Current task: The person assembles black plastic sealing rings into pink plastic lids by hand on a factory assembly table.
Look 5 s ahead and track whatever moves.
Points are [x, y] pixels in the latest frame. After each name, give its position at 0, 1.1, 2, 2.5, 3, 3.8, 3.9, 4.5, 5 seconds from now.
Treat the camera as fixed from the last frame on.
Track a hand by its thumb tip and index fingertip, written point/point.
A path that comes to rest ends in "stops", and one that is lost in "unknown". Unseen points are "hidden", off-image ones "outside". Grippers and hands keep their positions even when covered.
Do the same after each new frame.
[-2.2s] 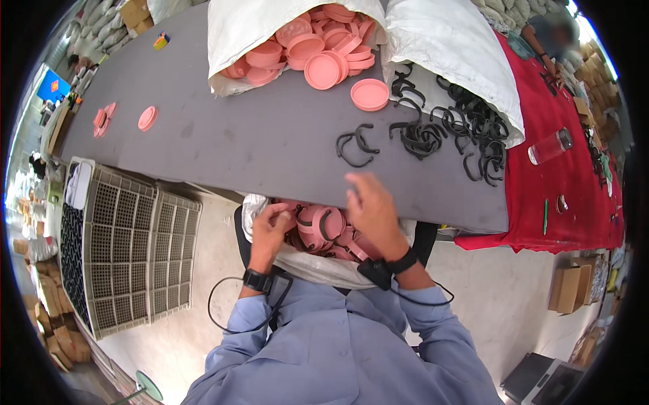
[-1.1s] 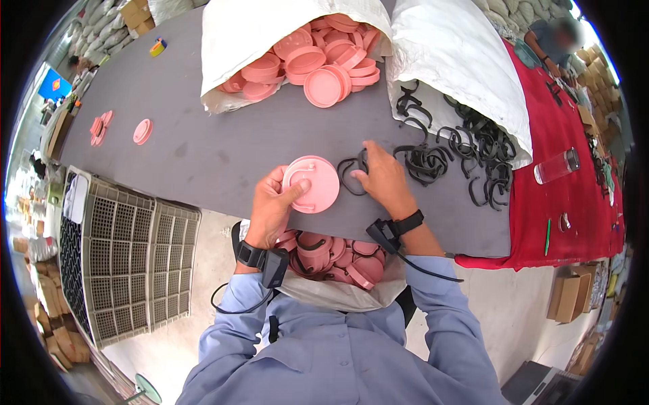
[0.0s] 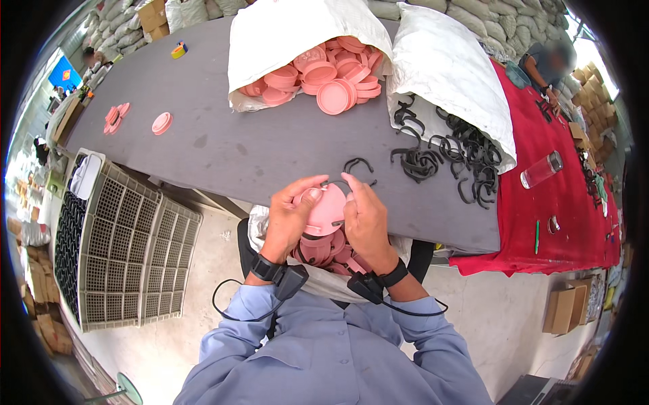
pink plastic lid: [323, 210] [313, 211] [306, 253] [346, 238] [345, 244] [345, 244] [345, 244] [345, 244] hidden
black plastic ring: [343, 197] [324, 210] [302, 248] [338, 239] [337, 246] [337, 246] [337, 246] [337, 246] hidden
pile of black plastic rings: [458, 150] [458, 150] [458, 150] [458, 150] [458, 150] [458, 150] [458, 150] [458, 150] [452, 172]
left hand: [319, 191]/[325, 178] [298, 195]/[306, 188] [300, 254]/[301, 229] [185, 344]/[202, 336] outside outside outside [304, 347]/[275, 343] [327, 200]/[319, 186]
right hand: [349, 201]/[346, 176] [323, 225]/[324, 222] [317, 272]/[311, 249] [352, 259]/[356, 242] [351, 214]/[352, 205] [355, 209]/[354, 205] [355, 210]/[354, 205] [451, 158]/[454, 148] [476, 114]/[477, 110]

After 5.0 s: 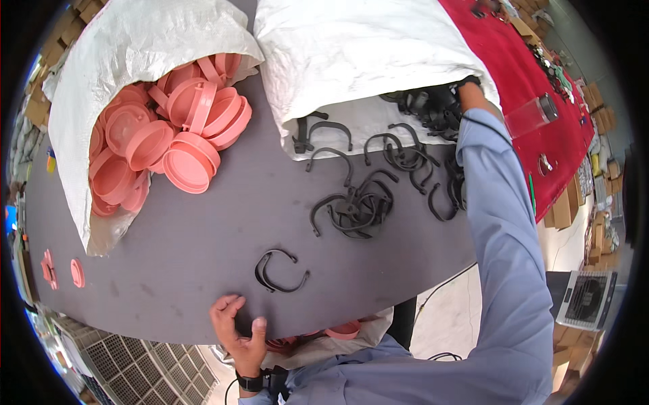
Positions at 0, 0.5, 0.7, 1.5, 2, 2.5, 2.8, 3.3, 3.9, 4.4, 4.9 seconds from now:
pile of black plastic rings: [406, 147] [385, 141] [403, 158] [371, 167] [361, 178] [376, 173] [380, 163] stops
pink plastic lid: [186, 169] [186, 169] [186, 169] [186, 169] [186, 169] [186, 169] [186, 169] [185, 163] [243, 206] [227, 267] [219, 282]
black plastic ring: hidden hidden hidden hidden hidden hidden hidden hidden hidden [425, 223] [410, 203]
left hand: [262, 319]/[244, 303] [277, 312]/[254, 298] [283, 310]/[254, 289] [348, 271]/[326, 226] [356, 277]/[333, 232] [363, 276]/[330, 224] [358, 266]/[324, 221] [193, 161]/[157, 144] [231, 193]/[223, 176] [250, 296]/[225, 279] [201, 281]/[211, 278]
right hand: [416, 58]/[414, 50] [343, 105]/[349, 95] [329, 159]/[336, 147] unknown

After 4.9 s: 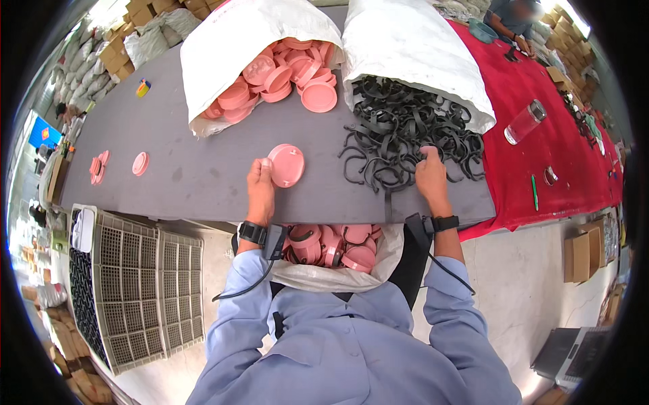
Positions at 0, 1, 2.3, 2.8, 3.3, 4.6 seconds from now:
pink plastic lid: [285, 165] [332, 249] [320, 267] [318, 268] [316, 263] [311, 256]
black plastic ring: [424, 155] [366, 250] [329, 263] [328, 260] [326, 254] [323, 251]
left hand: [273, 161]/[278, 166] [333, 248]/[333, 229] [321, 253]/[319, 247] [319, 248]/[316, 246] [315, 242]/[312, 241] [309, 255]/[308, 238]
right hand: [425, 160]/[425, 147] [365, 236]/[356, 230] [336, 267]/[330, 248] [333, 273]/[333, 270] [331, 266]/[328, 262] [320, 272]/[326, 254]

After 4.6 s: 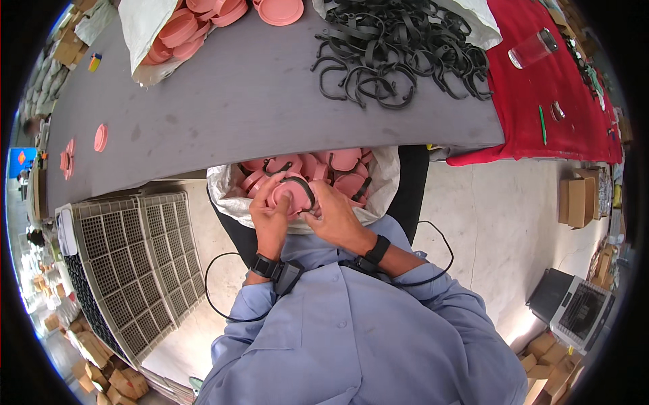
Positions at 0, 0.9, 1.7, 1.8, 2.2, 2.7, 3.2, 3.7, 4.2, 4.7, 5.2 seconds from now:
pink plastic lid: [291, 196] [290, 174] [290, 174] [290, 174] [290, 174] [290, 174] [290, 174] hidden hidden hidden hidden
pink plastic lid: [281, 10] [281, 10] [281, 10] [281, 10] [281, 19] [251, 92] [253, 143] [252, 173] [279, 192] [282, 195] [263, 191]
black plastic ring: hidden hidden [352, 177] [352, 180] [359, 187] [347, 176] [308, 161] [293, 141] [306, 171] [301, 173] [280, 173]
pink plastic lid: hidden hidden hidden hidden outside [256, 85] stops
pink plastic lid: hidden hidden hidden hidden outside [241, 105] stops
pink plastic lid: hidden hidden hidden hidden hidden [232, 50] [202, 54] stops
pink plastic lid: hidden hidden hidden hidden outside [279, 5] stops
left hand: [289, 195]/[285, 175] [257, 170]/[249, 161] [264, 30]/[245, 11] [279, 14]/outside [273, 21]/[276, 6] [230, 109]/[244, 71] [247, 165]/[243, 130] [245, 171]/[233, 153] [283, 190]/[273, 152] [287, 180]/[287, 160] [253, 168]/[258, 154]
right hand: [305, 214]/[308, 191] [354, 194]/[346, 190] [358, 181]/[356, 173] [355, 184]/[356, 177] [355, 197]/[358, 180] [347, 187]/[350, 177] [311, 163]/[304, 159] [295, 137]/[286, 133] [304, 175]/[296, 168] [304, 165]/[293, 147] [297, 189]/[289, 162]

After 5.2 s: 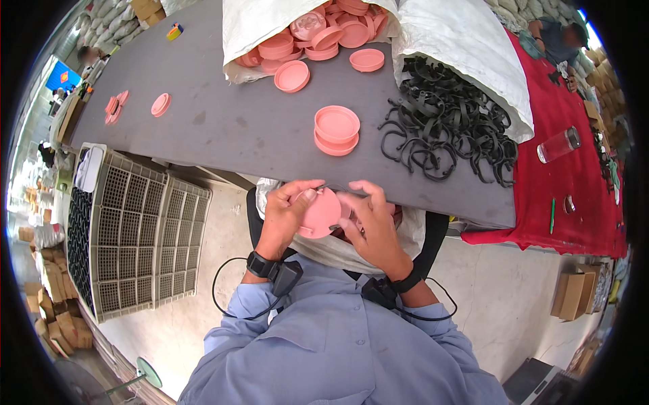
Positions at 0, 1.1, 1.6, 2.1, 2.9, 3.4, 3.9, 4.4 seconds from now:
pink plastic lid: [317, 213] [315, 213] [334, 216] [364, 214] [362, 221] [362, 221] [362, 221] hidden
black plastic ring: [338, 202] [334, 214] [338, 222] [360, 214] [354, 222] [354, 222] [354, 222] hidden
pink plastic lid: [337, 124] [337, 124] [337, 124] [337, 124] [300, 135] [329, 178] [334, 187] [336, 187]
black plastic ring: hidden hidden hidden hidden [415, 152] [395, 174] [360, 184] [356, 179]
left hand: [313, 191]/[320, 181] [309, 208]/[309, 194] [327, 225]/[331, 200] [313, 170]/[312, 157] [273, 126]/[294, 121] [322, 168]/[308, 159] [330, 169]/[330, 154] [327, 166]/[334, 156]
right hand: [346, 220]/[348, 196] [326, 230]/[335, 210] [346, 240]/[344, 218] [373, 231]/[375, 217] [412, 160]/[418, 156] [400, 167]/[399, 145] [366, 190]/[362, 166] [359, 195]/[358, 169]

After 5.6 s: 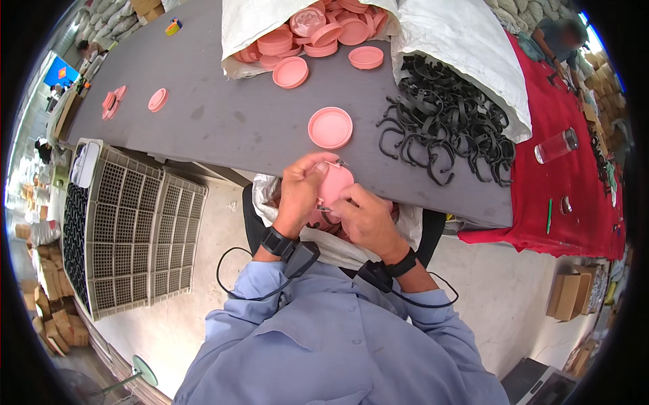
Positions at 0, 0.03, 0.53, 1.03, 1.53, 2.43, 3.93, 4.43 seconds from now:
pink plastic lid: [334, 185] [333, 185] [327, 190] [327, 200] [319, 217] [347, 203] hidden hidden
black plastic ring: [344, 187] [343, 187] [348, 190] [347, 198] [327, 202] [337, 201] hidden hidden
pink plastic lid: [331, 128] [331, 128] [331, 128] [331, 128] [331, 128] [331, 128] [346, 193] [346, 195]
left hand: [323, 164]/[333, 159] [324, 165]/[334, 159] [320, 176]/[325, 162] [318, 182]/[325, 175] [319, 214]/[319, 196] [310, 193]/[309, 176] [342, 179]/[350, 164] [344, 180]/[352, 165]
right hand: [339, 214]/[336, 207] [340, 214]/[336, 208] [346, 211]/[348, 204] [337, 220]/[349, 181] [337, 224]/[339, 201] [354, 218]/[351, 204] [368, 194]/[364, 172] [375, 189]/[373, 168]

